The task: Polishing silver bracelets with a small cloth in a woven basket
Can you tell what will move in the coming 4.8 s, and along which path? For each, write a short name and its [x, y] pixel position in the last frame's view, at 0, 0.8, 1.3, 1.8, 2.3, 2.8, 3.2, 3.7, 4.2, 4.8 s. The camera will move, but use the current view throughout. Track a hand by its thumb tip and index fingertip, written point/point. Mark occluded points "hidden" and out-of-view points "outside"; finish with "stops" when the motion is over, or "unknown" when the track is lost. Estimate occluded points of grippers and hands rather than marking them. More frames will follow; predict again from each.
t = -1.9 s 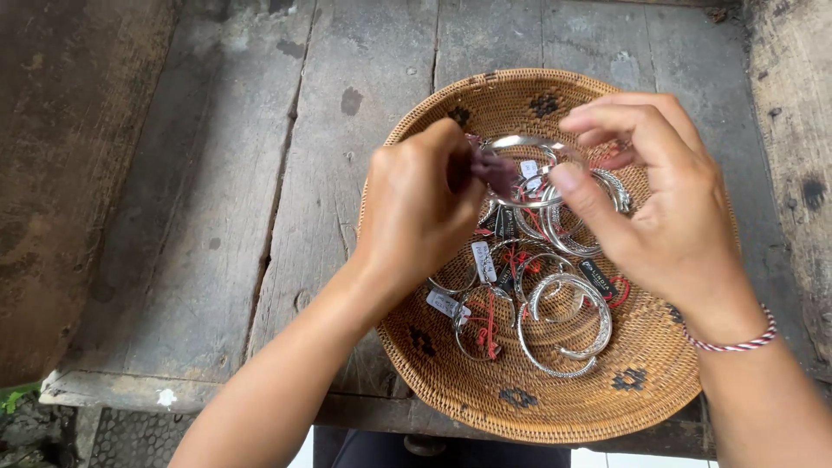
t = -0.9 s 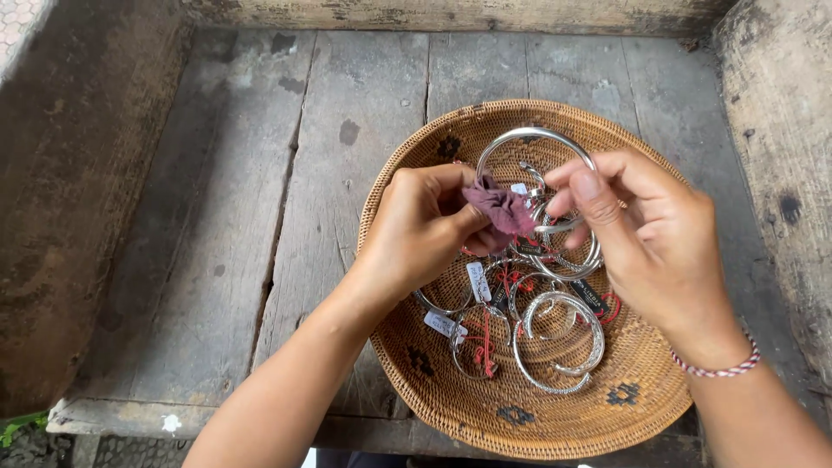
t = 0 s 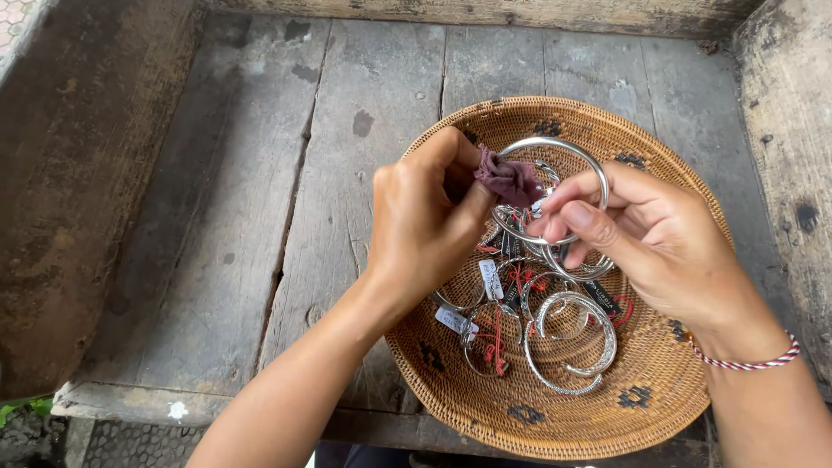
small purple polishing cloth: [508, 179] [503, 190] [520, 203] [513, 191] [525, 211] [515, 195] [523, 209] [518, 204] [517, 210] [515, 217]
smooth silver bangle: [550, 191] [531, 210] [537, 226] [551, 184] [543, 253] [556, 194] [543, 251] [557, 204] [545, 272] [565, 204]
left hand: [480, 186]/[472, 178] [480, 189]/[479, 183] [508, 191]/[504, 202] [499, 192]/[496, 200] [504, 214]/[509, 213] [493, 201]/[468, 208] [512, 201]/[507, 209] [494, 209]/[481, 214] [531, 222]/[521, 240] [508, 225]/[507, 222]
right hand: [566, 214]/[545, 212] [573, 199]/[548, 203] [557, 228]/[543, 233] [599, 202]/[596, 205] [561, 223]/[556, 250] [600, 187]/[592, 199] [558, 226]/[555, 252] [599, 185]/[592, 214] [548, 233]/[557, 273] [619, 166]/[602, 206]

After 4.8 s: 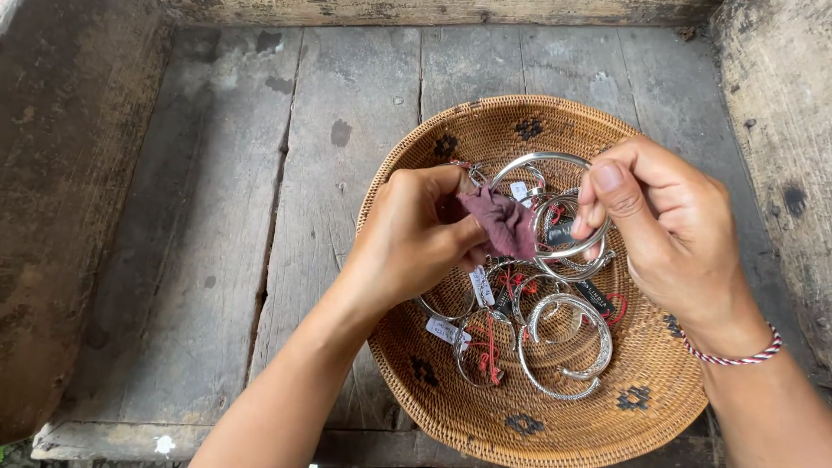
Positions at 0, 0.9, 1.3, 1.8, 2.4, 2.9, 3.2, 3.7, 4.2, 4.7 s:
small purple polishing cloth: [499, 221] [503, 220] [512, 232] [508, 220] [509, 225] [512, 216] [500, 201] [504, 205] [504, 211] [515, 215]
smooth silver bangle: [549, 205] [542, 196] [528, 264] [547, 196] [524, 254] [558, 167] [540, 199] [531, 233] [538, 222] [559, 209]
left hand: [492, 229]/[491, 228] [492, 226]/[497, 234] [511, 227]/[485, 228] [502, 221]/[498, 227] [492, 221]/[491, 212] [523, 217]/[526, 226] [501, 206]/[478, 213] [483, 202]/[474, 204] [482, 212]/[456, 220] [491, 216]/[478, 217]
right hand: [600, 165]/[587, 206] [592, 168]/[581, 205] [539, 226]/[554, 271] [600, 168]/[592, 198] [535, 229]/[542, 252] [615, 167]/[610, 185] [583, 175]/[583, 213] [558, 207]/[555, 231] [574, 184]/[569, 224] [603, 160]/[595, 205]

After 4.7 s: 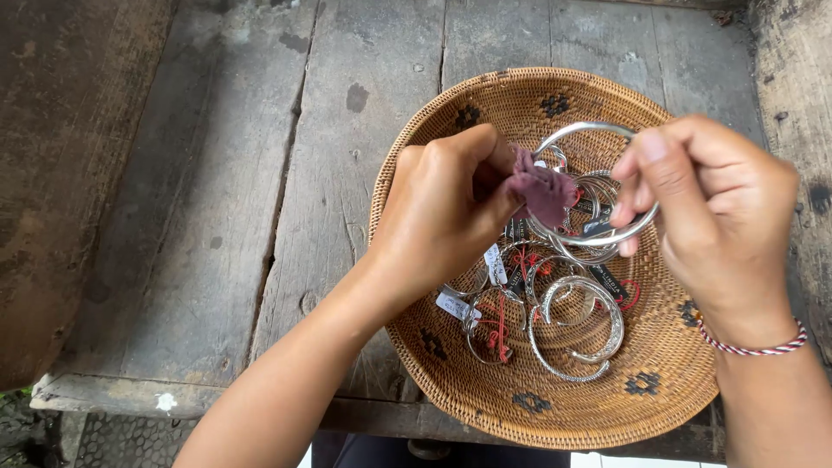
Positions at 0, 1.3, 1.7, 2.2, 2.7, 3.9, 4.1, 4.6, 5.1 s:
small purple polishing cloth: [541, 190] [507, 180] [512, 184] [517, 189] [542, 170] [548, 186] [556, 178] [588, 201] [588, 234]
smooth silver bangle: [593, 183] [606, 306] stops
twisted silver cuff bracelet: [558, 286] [558, 286] [554, 290] [549, 295] [560, 201] [572, 186] [580, 187] [611, 196] hidden
left hand: [515, 190]/[502, 190] [500, 172]/[495, 169] [486, 187]/[492, 172] [505, 184]/[506, 179] [517, 172]/[525, 153] [546, 193]/[578, 141] [541, 175]/[568, 160] [567, 192]/[583, 211] [564, 241]/[567, 240]
right hand: [641, 136]/[626, 185] [547, 222]/[547, 209] [507, 308]/[486, 251] [530, 274]/[525, 273] [578, 195]/[571, 191] [608, 168]/[594, 190] [623, 164]/[612, 183] [604, 186]/[597, 206] [630, 200]/[625, 235]

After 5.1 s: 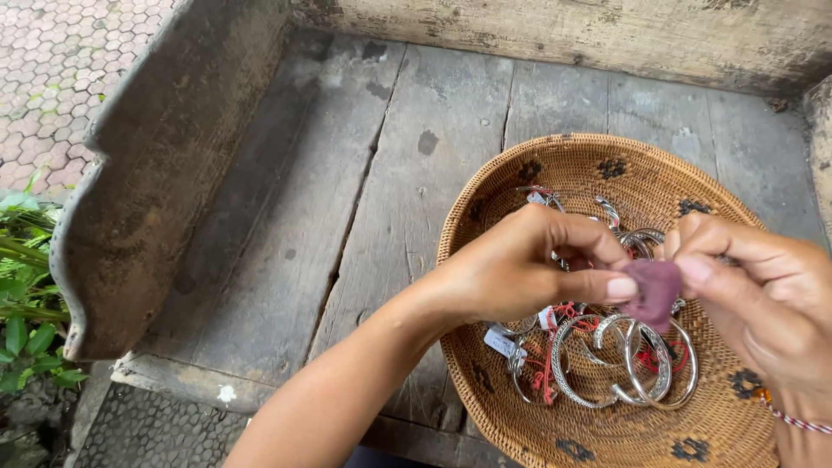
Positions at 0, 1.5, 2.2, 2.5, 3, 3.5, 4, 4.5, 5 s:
small purple polishing cloth: [653, 290] [642, 288] [643, 296] [642, 280] [653, 290] [642, 276] [623, 283] [596, 279] [614, 269]
twisted silver cuff bracelet: hidden hidden [629, 299] [659, 263] [665, 278] [663, 280] [662, 282] [629, 280] [649, 271]
left hand: [630, 294]/[630, 293] [633, 278]/[625, 296] [640, 284]/[616, 303] [634, 279]/[641, 279] [642, 287]/[636, 301] [642, 260]/[618, 300] [645, 271]/[617, 298] [632, 263]/[588, 291] [635, 264]/[593, 283]
right hand: [693, 264]/[685, 296] [699, 250]/[685, 289] [678, 281]/[642, 263] [718, 234]/[701, 264] [716, 242]/[681, 284] [718, 247]/[707, 309] [708, 243]/[676, 277] [662, 260]/[652, 301] [699, 255]/[664, 258]

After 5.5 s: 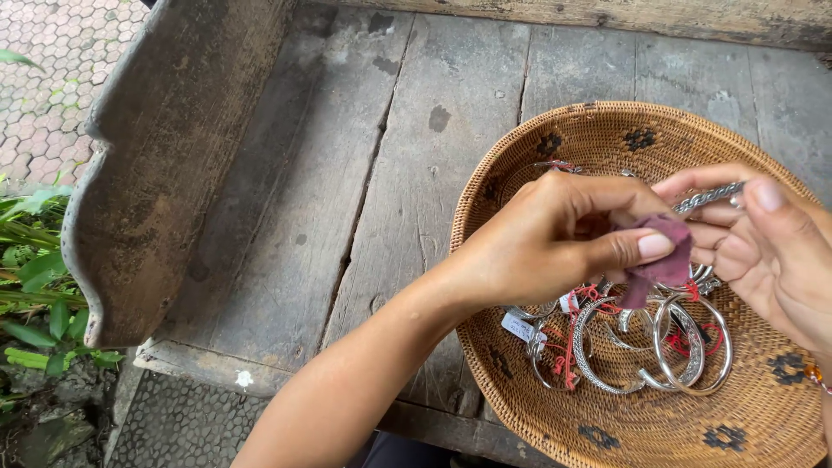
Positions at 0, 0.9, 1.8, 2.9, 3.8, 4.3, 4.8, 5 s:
small purple polishing cloth: [658, 255] [673, 255] [657, 263] [655, 261] [622, 254] [638, 252] [640, 231] [602, 268]
twisted silver cuff bracelet: [695, 211] [707, 209] [700, 243] [675, 241] [658, 264] [665, 248] [686, 225] [679, 231]
left hand: [668, 248]/[683, 254] [679, 259]/[698, 252] [666, 258]/[682, 259] [678, 252]/[638, 278] [668, 241]/[641, 260] [667, 260]/[655, 267] [652, 230]/[647, 237] [669, 213]/[614, 255]
right hand: [758, 184]/[668, 187] [767, 182]/[687, 174] [725, 198]/[651, 203] [696, 236]/[641, 207] [677, 244]/[615, 218] [686, 255]/[618, 213] [736, 213]/[652, 189] [642, 258]/[634, 210]

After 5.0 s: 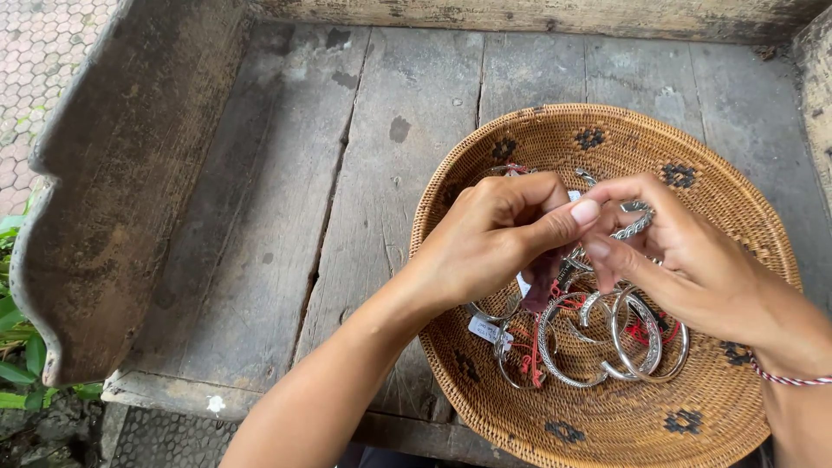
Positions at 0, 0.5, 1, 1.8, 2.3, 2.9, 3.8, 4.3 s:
small purple polishing cloth: [546, 266] [589, 260] [600, 228] [603, 208] [603, 232] [558, 203] [559, 191] [613, 245]
twisted silver cuff bracelet: [621, 225] [624, 211] [611, 229] [614, 213] [564, 260] [560, 238] [577, 224] [594, 227]
left hand: [600, 211]/[557, 253] [606, 221]/[573, 255] [579, 181]/[598, 217] [605, 232]/[592, 198] [568, 240]/[570, 226] [562, 196]/[545, 197] [538, 194]/[549, 183] [612, 247]/[614, 218]
right hand: [596, 252]/[587, 206] [614, 207]/[589, 195] [622, 223]/[597, 189] [643, 211]/[611, 180] [580, 269]/[603, 308] [588, 244]/[610, 205] [619, 211]/[597, 222] [623, 216]/[609, 245]

